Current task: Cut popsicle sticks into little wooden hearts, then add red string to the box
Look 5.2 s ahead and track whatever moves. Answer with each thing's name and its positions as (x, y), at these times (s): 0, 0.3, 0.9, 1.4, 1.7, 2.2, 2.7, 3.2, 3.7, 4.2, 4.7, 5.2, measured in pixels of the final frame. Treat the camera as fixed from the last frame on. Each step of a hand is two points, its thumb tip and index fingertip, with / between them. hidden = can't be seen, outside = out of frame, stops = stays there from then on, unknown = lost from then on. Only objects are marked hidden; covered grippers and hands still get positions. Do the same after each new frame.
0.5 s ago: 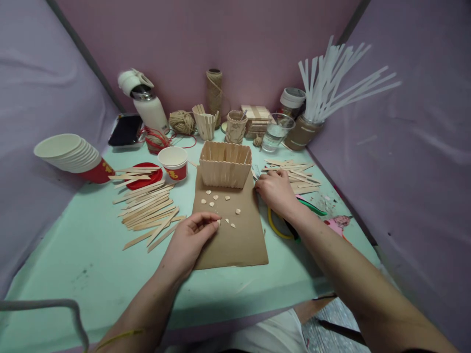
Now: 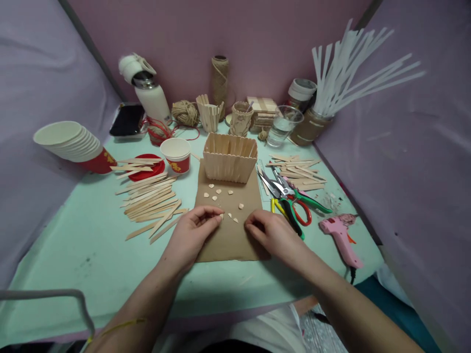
scissors with red and yellow handles: (280, 197) (280, 197) (280, 197) (282, 197) (280, 211) (273, 253) (262, 263) (264, 264) (267, 265) (272, 264) (276, 260) (274, 263)
green and black pruning shears: (288, 192) (288, 192) (288, 185) stops
small wooden half-heart piece: (222, 216) (221, 215) (224, 216) (223, 218) (223, 219) (231, 220) (234, 232) (234, 232) (236, 235) (239, 238) stops
left hand: (224, 216)/(222, 213) (224, 216)/(223, 213) (225, 217)/(223, 215) (226, 218)/(224, 215) (226, 217)/(223, 215) (232, 220)/(225, 217) (235, 231)/(226, 228) (236, 233)/(226, 229) (239, 233)/(229, 231) (242, 235)/(230, 234) stops
right hand: (253, 224)/(250, 230) (271, 209)/(265, 210) (297, 204)/(299, 203) (288, 214)/(291, 209) (290, 228)/(290, 225) (265, 271)/(271, 252) (252, 281)/(265, 253) (252, 279)/(265, 257) (257, 279)/(267, 262) (262, 275)/(270, 264) (264, 276)/(273, 252) (263, 276)/(271, 258)

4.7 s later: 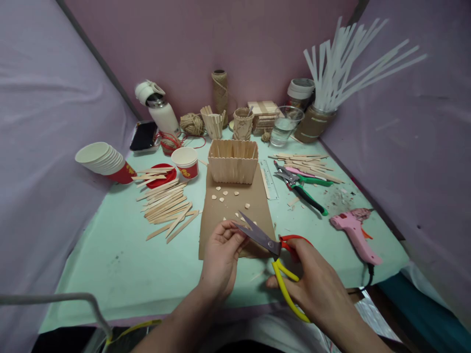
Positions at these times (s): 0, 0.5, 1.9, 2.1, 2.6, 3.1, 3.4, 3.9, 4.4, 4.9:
scissors with red and yellow handles: (276, 249) (273, 252) (289, 217) (284, 215) stops
small wooden half-heart piece: (246, 230) (245, 233) (241, 229) (239, 227) stops
small wooden half-heart piece: (255, 223) (255, 223) (255, 223) (255, 223) (246, 225) (242, 228) (242, 228) (242, 226) stops
left hand: (248, 229)/(238, 228) (249, 231)/(240, 230) (241, 227)/(238, 224) stops
right hand: (273, 271)/(280, 247) (271, 271)/(279, 253) (293, 231)/(294, 221) (266, 223)/(264, 222) (248, 222)/(247, 225) (243, 225)/(243, 226) stops

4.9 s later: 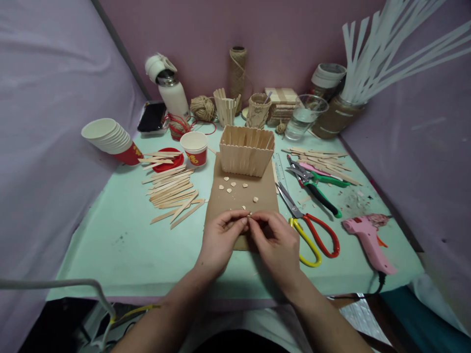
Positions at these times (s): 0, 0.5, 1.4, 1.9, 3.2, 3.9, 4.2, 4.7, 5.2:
small wooden half-heart piece: (247, 218) (247, 220) (253, 225) (253, 226) (255, 222) (256, 225) (254, 224) (253, 228) (251, 221)
small wooden half-heart piece: (249, 217) (250, 218) (255, 225) (262, 224) (259, 219) (260, 223) (256, 224) (256, 229) (254, 224)
left hand: (251, 219)/(250, 213) (247, 221)/(252, 211) (255, 226)/(252, 213) (256, 223)/(248, 213) (257, 223)/(255, 218) (262, 225)/(255, 219) (258, 223)/(252, 218) (256, 222)/(249, 217) (254, 219)/(247, 215)
right hand: (253, 219)/(249, 220) (252, 226)/(246, 219) (260, 224)/(256, 229) (264, 220)/(264, 224) (262, 222)/(261, 215) (263, 224)/(258, 224) (260, 225)/(254, 221) (261, 227)/(260, 223) (256, 225)/(255, 228)

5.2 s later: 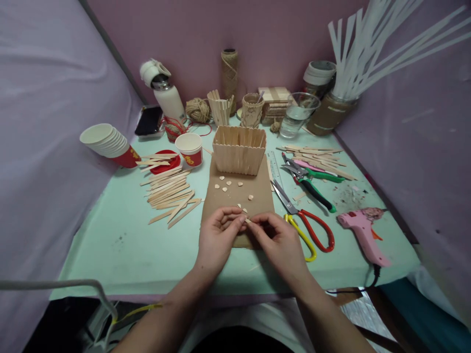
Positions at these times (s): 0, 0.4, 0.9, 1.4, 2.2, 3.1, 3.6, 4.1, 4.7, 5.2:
right hand: (249, 222)/(249, 225) (258, 216)/(258, 218) (258, 217)/(256, 215) (258, 217)/(264, 212) (257, 216)/(265, 208) (257, 217)/(265, 211) (256, 218)/(264, 212) (257, 217)/(266, 211) (284, 217)/(278, 214) (353, 229)/(370, 226)

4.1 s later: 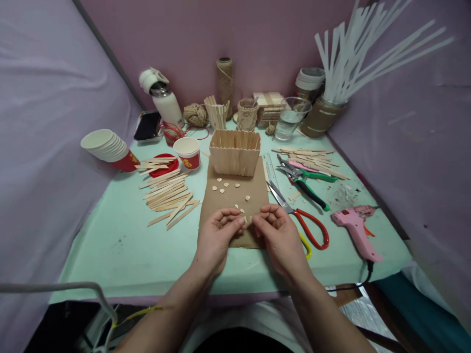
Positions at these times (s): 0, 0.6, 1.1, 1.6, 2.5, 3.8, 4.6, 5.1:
pink hot glue gun: (355, 226) (355, 226) (354, 223) (395, 222) (292, 237) (289, 238) (288, 239) hidden
small wooden half-heart piece: (245, 220) (243, 218) (241, 214) (240, 215) (237, 216) (237, 215) (236, 217) (233, 212)
left hand: (247, 217)/(239, 214) (245, 217)/(237, 214) (243, 213)/(235, 209) (240, 213)/(234, 208) (238, 214)/(231, 210) (237, 213)/(230, 210) (235, 213)/(228, 210) (231, 211)/(223, 207)
right hand: (253, 216)/(261, 211) (278, 216)/(273, 213) (346, 226)/(363, 223) (375, 244)/(355, 233) (298, 251)/(281, 249) (298, 251)/(282, 250) (297, 253)/(283, 252) unknown

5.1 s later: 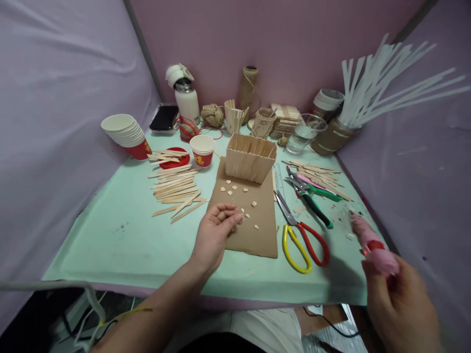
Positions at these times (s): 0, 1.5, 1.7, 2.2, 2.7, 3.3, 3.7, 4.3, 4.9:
small wooden half-heart piece: (256, 227) (250, 217) (249, 218) stops
left hand: (242, 214)/(234, 209) (244, 217)/(235, 212) (244, 216)/(236, 212) (244, 217)/(235, 211) (244, 217)/(235, 211) (244, 217)/(235, 212) (244, 218)/(236, 212) (245, 217)/(237, 211) (244, 214)/(242, 218)

